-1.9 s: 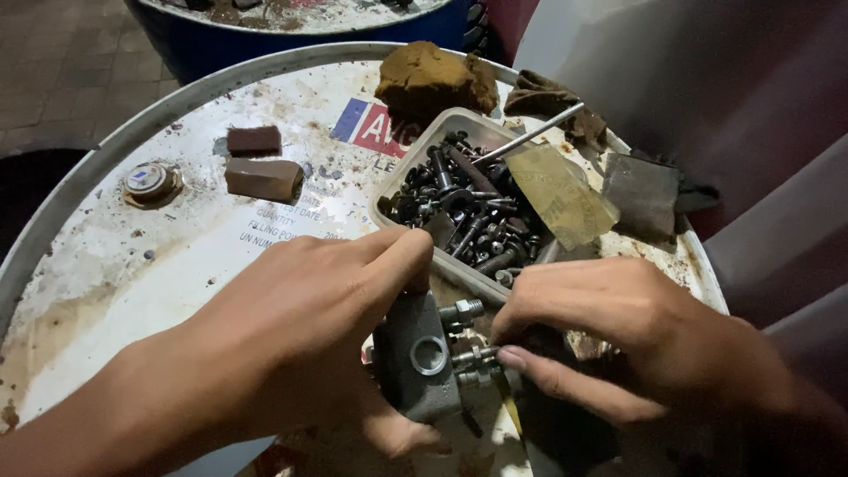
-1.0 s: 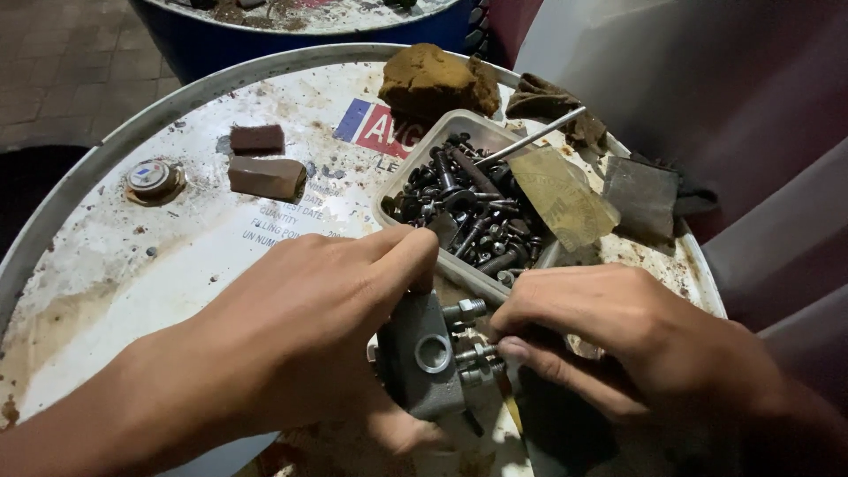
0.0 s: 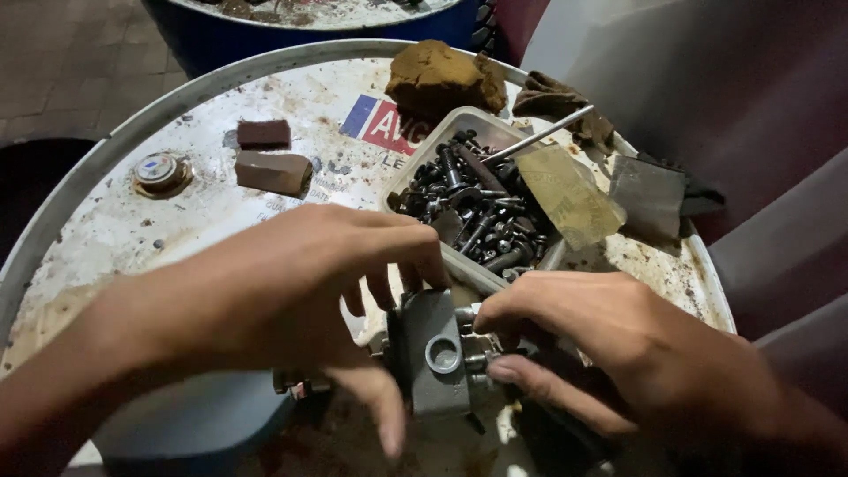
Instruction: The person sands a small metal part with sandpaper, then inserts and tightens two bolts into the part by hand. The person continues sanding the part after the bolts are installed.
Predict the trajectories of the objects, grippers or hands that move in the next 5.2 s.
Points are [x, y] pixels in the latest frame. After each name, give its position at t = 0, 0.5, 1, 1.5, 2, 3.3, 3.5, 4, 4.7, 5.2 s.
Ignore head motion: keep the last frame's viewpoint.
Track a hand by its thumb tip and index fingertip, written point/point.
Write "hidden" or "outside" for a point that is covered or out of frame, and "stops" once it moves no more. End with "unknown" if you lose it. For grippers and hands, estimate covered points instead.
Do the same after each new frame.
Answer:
grey metal pump head with shaft: [435, 355] [429, 362] [427, 362] [425, 354] [425, 354] [413, 355] [422, 355] [422, 355] [428, 350] [431, 361]
flat metal washer: hidden [372, 263] [370, 264] hidden hidden [385, 237] [390, 246] [414, 281] [420, 304] [431, 321]
left hand: [388, 459]/[427, 308] [424, 315]/[443, 302] [430, 310]/[463, 289] [424, 256]/[417, 274] [405, 225]/[339, 267] [386, 220]/[357, 257] [392, 229]/[372, 268] [413, 268]/[405, 297] [420, 288]/[393, 304] [422, 309]/[375, 326]
right hand: [495, 377]/[478, 318] [476, 368]/[473, 338] [471, 373]/[478, 355] [534, 239]/[521, 250] [457, 197]/[468, 187] [419, 390]/[418, 347] [480, 295]/[464, 272] [498, 245]/[478, 204] outside [539, 378]/[585, 311]

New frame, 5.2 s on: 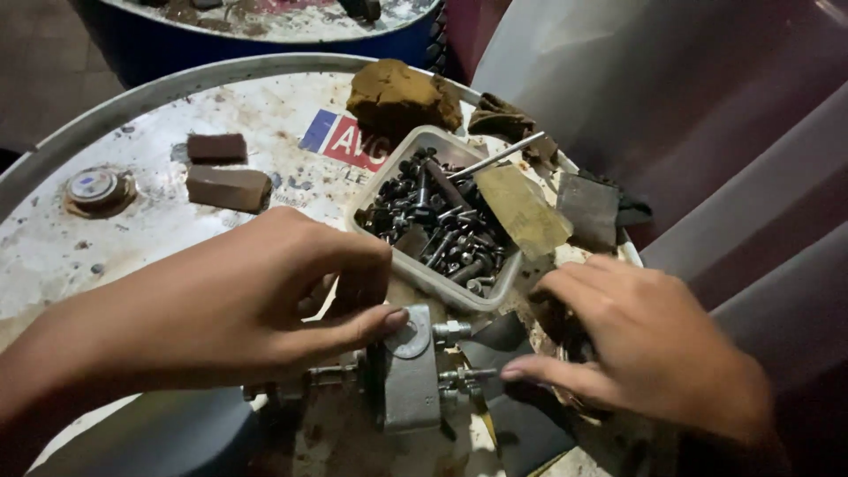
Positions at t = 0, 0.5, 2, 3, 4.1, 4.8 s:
flat metal washer: [407, 335] [410, 335] [391, 344] [399, 344] stops
folded grey sandpaper with yellow backing: [522, 404] [544, 355] [473, 307] [469, 277] [499, 259] [475, 286]
left hand: [397, 323]/[351, 343] [401, 344]/[385, 328] [336, 350]/[358, 394] [337, 345]/[316, 383] [331, 357]/[318, 392] [357, 352]/[364, 390]
right hand: [506, 381]/[544, 315] [525, 373]/[531, 354] [464, 364]/[418, 343] [441, 364]/[412, 343] [515, 317]/[473, 318] [435, 397]/[431, 378]

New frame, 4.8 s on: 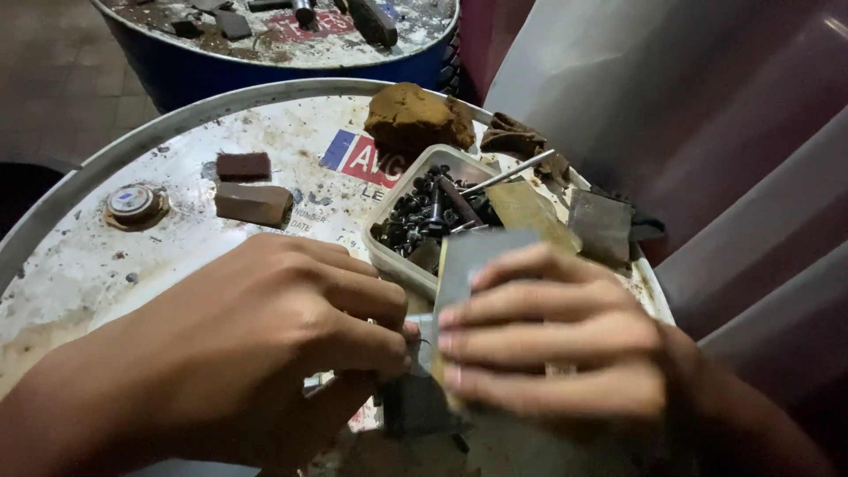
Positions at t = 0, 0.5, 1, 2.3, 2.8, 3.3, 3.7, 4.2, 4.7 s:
flat metal washer: [420, 352] [416, 376] [416, 382] [416, 371] stops
folded grey sandpaper with yellow backing: [488, 298] [500, 294] [496, 292] [485, 304] [487, 318] [488, 331] [481, 306] [482, 313] [485, 322]
left hand: [376, 358]/[381, 395] [392, 361]/[381, 405] [419, 385]/[409, 387] [412, 378]/[407, 359] [400, 388]/[394, 366] [401, 390]/[403, 369] [403, 387]/[394, 369] [400, 388]/[394, 366] [405, 381]/[391, 366]
right hand: [449, 403]/[445, 385] [466, 391]/[442, 370] [481, 374]/[445, 355] [449, 403]/[432, 380] [462, 428]/[433, 401] [458, 439]/[431, 421] [457, 395]/[428, 377] [451, 400]/[426, 379] [464, 428]/[434, 405]

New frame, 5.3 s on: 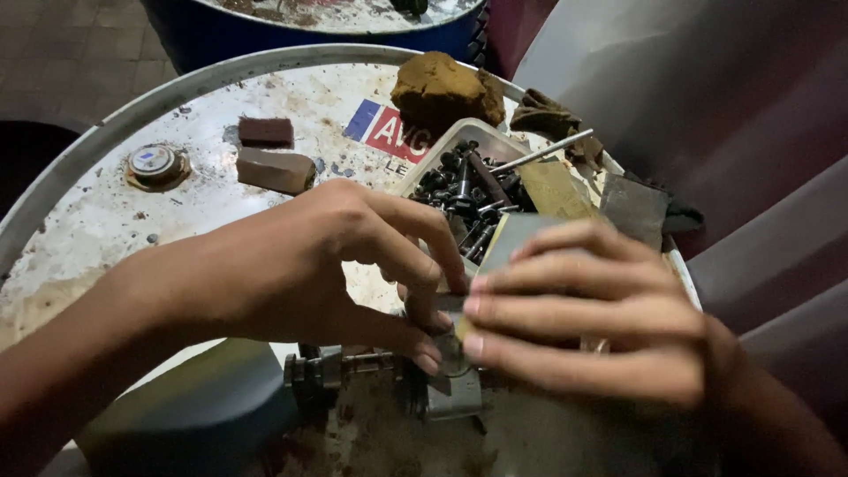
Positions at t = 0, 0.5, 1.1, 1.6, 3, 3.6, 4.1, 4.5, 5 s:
folded grey sandpaper with yellow backing: [530, 278] [528, 297] [536, 297] [537, 298] [536, 314] [535, 304] [533, 301] [528, 291] [523, 285]
left hand: [439, 365]/[440, 344] [438, 364]/[418, 338] [435, 360]/[421, 341] [432, 369]/[427, 341] [446, 367]/[432, 349] [450, 364]/[437, 363] [440, 384]/[393, 381] [434, 383]/[403, 376] [431, 384]/[409, 379]
right hand: [498, 371]/[466, 346] [516, 427]/[458, 385] [494, 382]/[466, 366] [503, 383]/[459, 354] [494, 424]/[464, 402] [524, 420]/[469, 387] [511, 418]/[465, 391] [505, 382]/[460, 360] [488, 376]/[454, 357]

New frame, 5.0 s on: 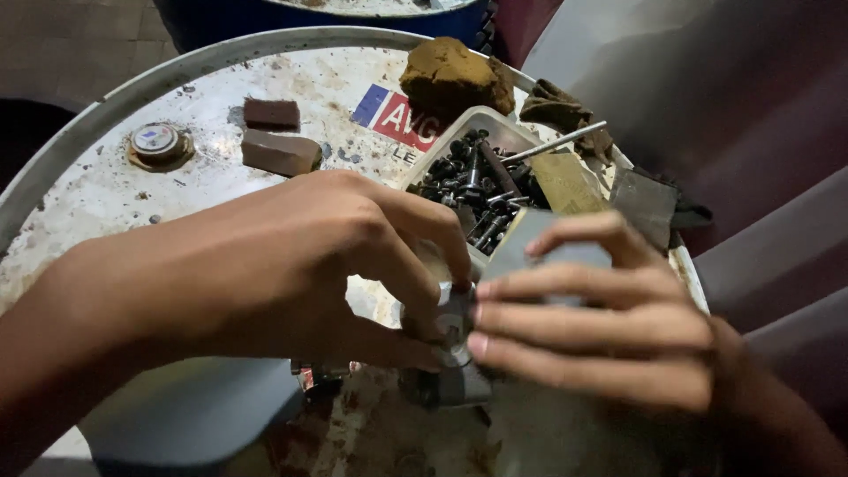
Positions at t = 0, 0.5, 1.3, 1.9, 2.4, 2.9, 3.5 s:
flat metal washer: [454, 342] [457, 343] [471, 348] [540, 358] [464, 332] [469, 327] [470, 338]
folded grey sandpaper with yellow backing: [541, 276] [542, 272] [455, 96] [414, 349] [406, 344] [410, 348] [424, 346]
left hand: [445, 373]/[422, 369] [445, 373]/[424, 373] [435, 138]/[377, 119] [453, 309]/[434, 316] [446, 309]/[377, 323] [452, 311]/[422, 326] [431, 367]/[525, 293]
right hand: [503, 367]/[466, 347] [501, 358]/[470, 347] [559, 433]/[545, 306] [631, 452]/[542, 379] [523, 443]/[457, 350] [531, 452]/[461, 343] [521, 464]/[467, 347]

